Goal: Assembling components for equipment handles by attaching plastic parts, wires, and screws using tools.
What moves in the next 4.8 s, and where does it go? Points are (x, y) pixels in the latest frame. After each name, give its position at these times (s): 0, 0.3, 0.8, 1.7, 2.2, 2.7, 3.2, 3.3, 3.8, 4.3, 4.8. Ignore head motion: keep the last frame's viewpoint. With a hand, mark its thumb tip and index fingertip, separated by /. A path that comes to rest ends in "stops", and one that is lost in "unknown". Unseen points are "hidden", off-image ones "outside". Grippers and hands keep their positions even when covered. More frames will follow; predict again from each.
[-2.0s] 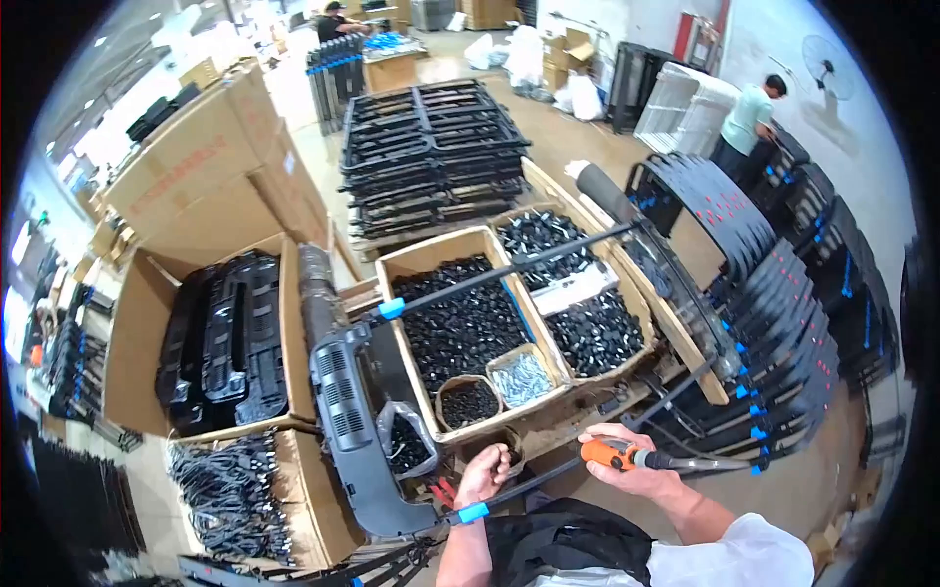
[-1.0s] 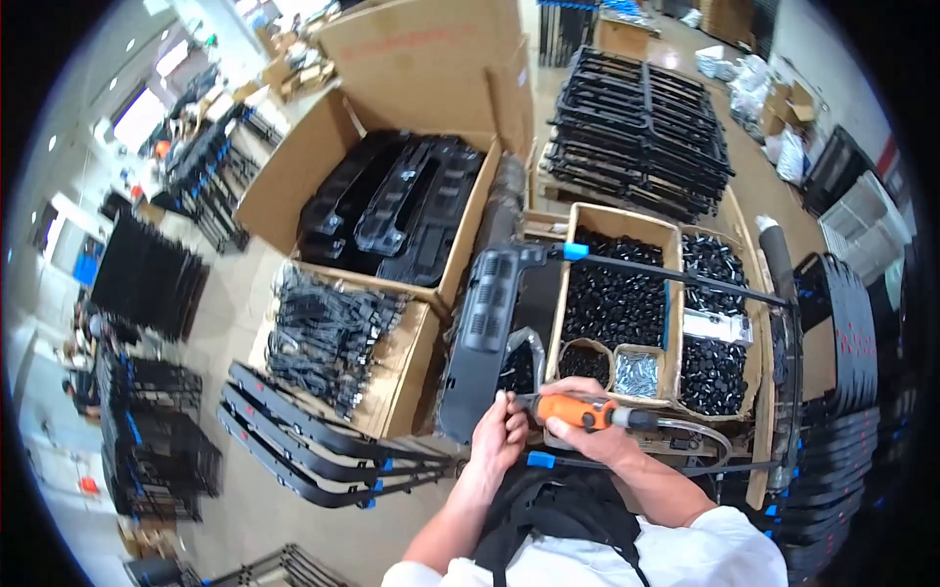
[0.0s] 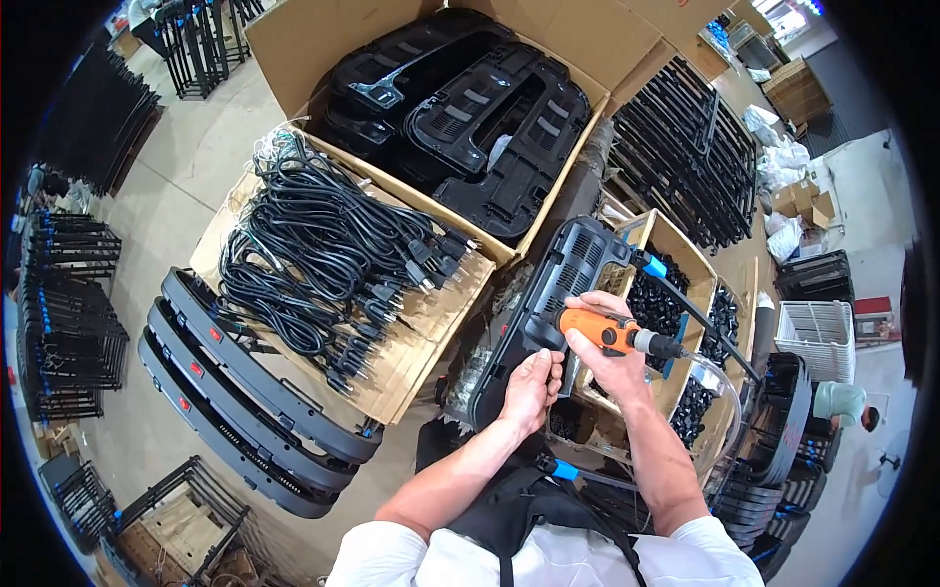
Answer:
orange pneumatic screwdriver: (607, 332) (610, 330) (624, 334) (581, 334) (575, 324) (636, 432) (616, 509) (609, 517) (611, 514) (607, 502) (584, 493)
handful of black screws: hidden hidden hidden hidden hidden (530, 440) (526, 484) (523, 495) (516, 503) hidden hidden
left hand: (546, 352)/(560, 358) (548, 363)/(560, 361) (515, 338)/(505, 319) (511, 341)/(507, 327) (533, 399)/(545, 400) (535, 416)/(551, 415) (525, 461)/(539, 464) (523, 471)/(536, 473) (521, 481)/(535, 481) (535, 418)/(539, 407) (527, 423)/(529, 414)
right hand: (571, 335)/(585, 298) (571, 334)/(586, 296) (588, 338)/(605, 300) (551, 339)/(559, 306) (545, 334)/(551, 298) (604, 437)/(624, 401) (592, 515)/(606, 488) (584, 523)/(596, 499) (584, 514)/(601, 491) (578, 502)/(600, 477) (558, 492)/(575, 468)

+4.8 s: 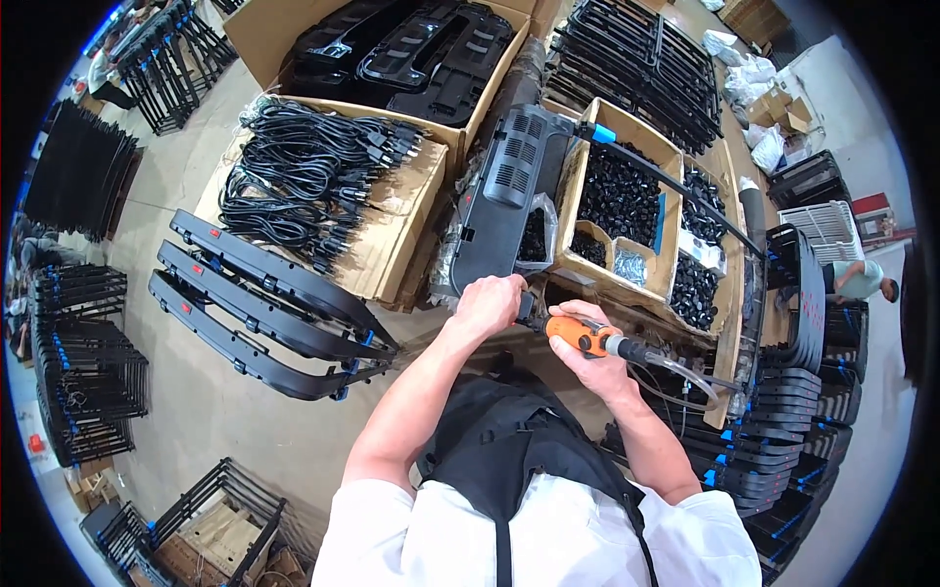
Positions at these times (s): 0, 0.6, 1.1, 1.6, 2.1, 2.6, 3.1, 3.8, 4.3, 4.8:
orange pneumatic screwdriver: (583, 338) (569, 330) (595, 332) (580, 341) (562, 332) (525, 318) (540, 309) (535, 263) (501, 253) (500, 249)
handful of black screws: hidden hidden (500, 353) (501, 350) (503, 349) (497, 361) (482, 350) (485, 301) (489, 293) (493, 285)
left hand: (514, 294)/(517, 289) (498, 323)/(510, 328) (500, 327)/(513, 329) (493, 320)/(504, 324) (493, 320)/(506, 322) (491, 334)/(505, 338) (474, 317)/(487, 323) (475, 271)/(489, 272) (489, 292)/(501, 299) (480, 288)/(486, 291)
right hand: (554, 342)/(565, 309) (543, 340)/(544, 310) (561, 341)/(566, 304) (548, 354)/(550, 314) (533, 343)/(534, 307) (501, 327)/(496, 298) (509, 325)/(506, 288) (505, 277)/(507, 238) (478, 266)/(475, 239) (474, 263)/(473, 229)

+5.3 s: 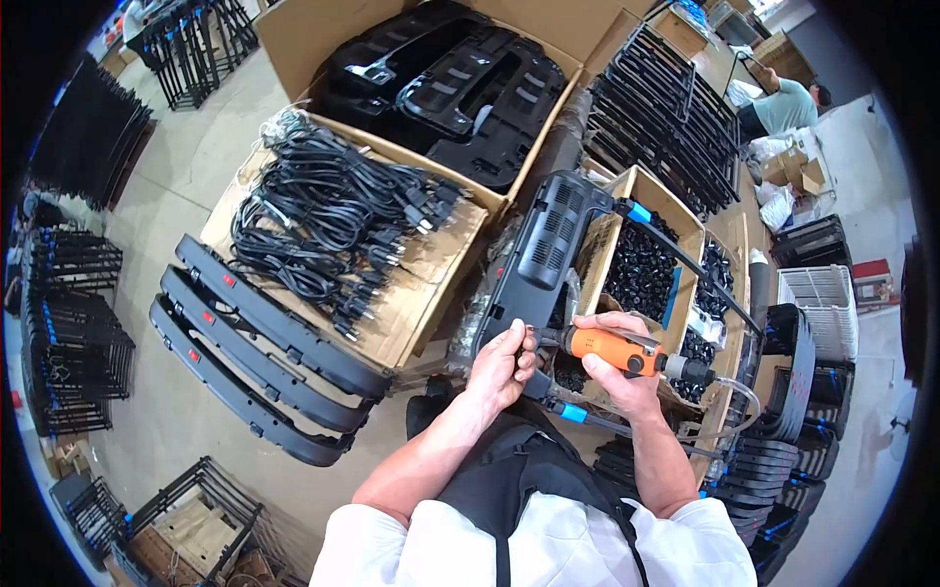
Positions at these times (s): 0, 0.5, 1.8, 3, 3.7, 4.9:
orange pneumatic screwdriver: (618, 352) (691, 294) (653, 181) (638, 155) (647, 161) (590, 165)
handful of black screws: (520, 357) (595, 304) (600, 249) (606, 251) (580, 235) (571, 309)
left hand: (517, 322)/(529, 331) (591, 269)/(604, 275) (600, 220)/(607, 230) (599, 224)/(611, 227) (572, 204)/(582, 212) (560, 286)/(575, 288)
right hand: (588, 361)/(601, 320) (660, 302)/(670, 269) (631, 193)/(632, 179) (614, 167)/(616, 148) (621, 172)/(623, 148) (567, 182)/(566, 164)

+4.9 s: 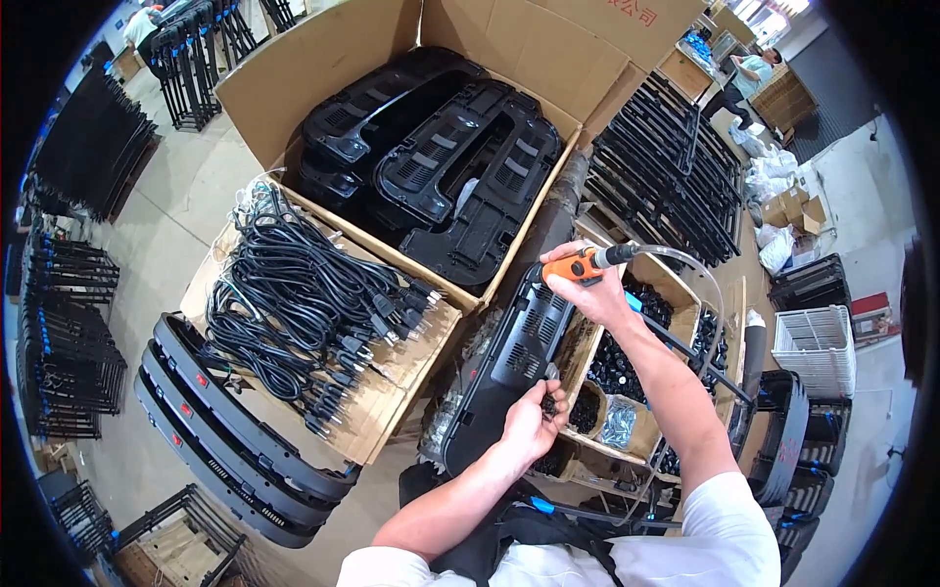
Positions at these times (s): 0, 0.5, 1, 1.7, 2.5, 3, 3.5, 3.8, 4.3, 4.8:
orange pneumatic screwdriver: (579, 267) (661, 318) (733, 475) (719, 459) (659, 363) (654, 374) stops
handful of black screws: (549, 405) (518, 422) hidden hidden hidden hidden hidden hidden hidden hidden
left hand: (539, 380)/(555, 385) (517, 398)/(529, 405) (557, 447)/(552, 451) (585, 348)/(585, 327) (583, 350)/(584, 340) (598, 412)/(600, 412) (590, 442)/(593, 444) (575, 451)/(577, 449) (570, 428)/(575, 434) (560, 422)/(564, 426)
right hand: (552, 282)/(554, 260) (618, 319)/(629, 282) (707, 468)/(727, 443) (694, 460)/(706, 439) (636, 363)/(643, 354) (603, 419)/(601, 415) (615, 409)/(616, 409) (604, 411)/(606, 410) (615, 392)/(622, 391) (571, 395)/(570, 398)

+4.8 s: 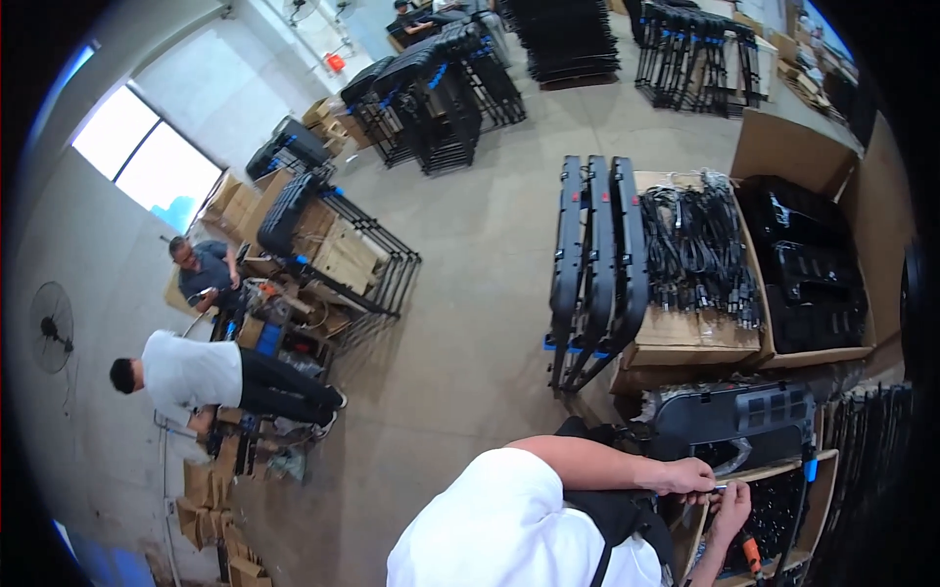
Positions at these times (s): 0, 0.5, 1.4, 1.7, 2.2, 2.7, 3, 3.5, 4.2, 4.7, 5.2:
left hand: (715, 485)/(710, 493) (721, 490)/(712, 504) (678, 452)/(686, 454) (676, 449)/(681, 451) (687, 437)/(690, 442) (700, 442)/(701, 450) (717, 436)/(713, 450) (726, 429)/(724, 447) (705, 452)/(700, 468) (694, 467)/(690, 480) (682, 501)/(676, 507)
right hand: (733, 484)/(728, 486) (727, 494)/(725, 491) (705, 410)/(716, 403) (705, 406)/(716, 398) (725, 419)/(724, 416) (718, 446)/(716, 443) (721, 444)/(730, 439) (784, 403)/(791, 399) (778, 395)/(787, 374) (743, 501)/(741, 501) (698, 512)/(705, 505)

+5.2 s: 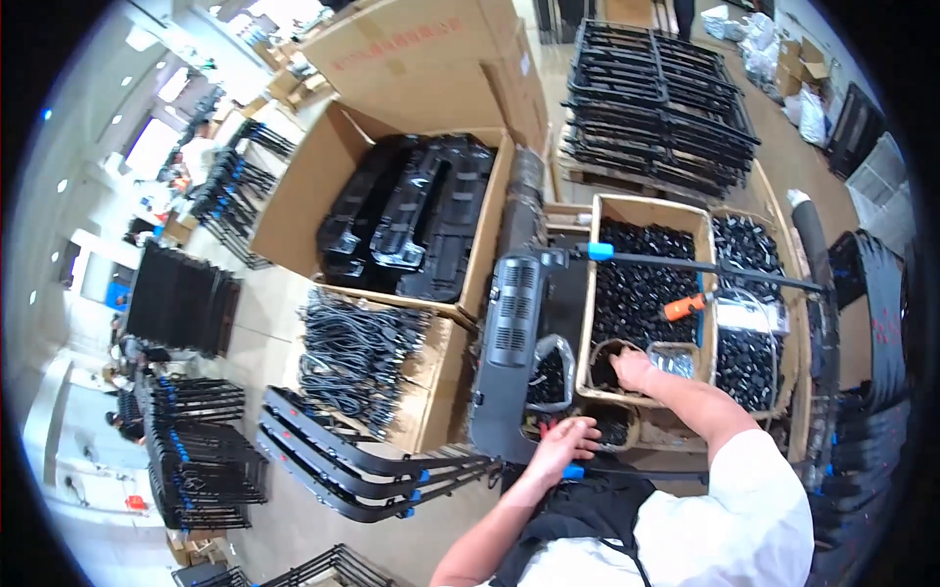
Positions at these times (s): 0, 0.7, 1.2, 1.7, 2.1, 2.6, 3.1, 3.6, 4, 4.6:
orange pneumatic screwdriver: (683, 307) (683, 307) (683, 307) (683, 307) (666, 305) (660, 312) (597, 380) (542, 367) (516, 354) hidden
handful of small black screws: hidden hidden hidden (605, 385) (580, 428) (562, 427) (551, 376) (537, 372) (527, 369) (527, 351)
left hand: (583, 424)/(592, 423) (602, 361)/(608, 362) (593, 345)/(609, 344) (602, 367)/(614, 363) (580, 407)/(588, 408) (555, 401)/(569, 402) (538, 352)/(553, 355) (522, 350)/(537, 347) (515, 346)/(529, 342) (510, 329)/(529, 322)
right hand: (620, 373)/(616, 363) (621, 363)/(619, 360) (611, 368)/(601, 359) (672, 328)/(682, 322) (644, 311)/(656, 300) (639, 311)/(648, 300) (586, 378)/(596, 341) (558, 364)/(569, 329) (541, 357)/(551, 322) unknown

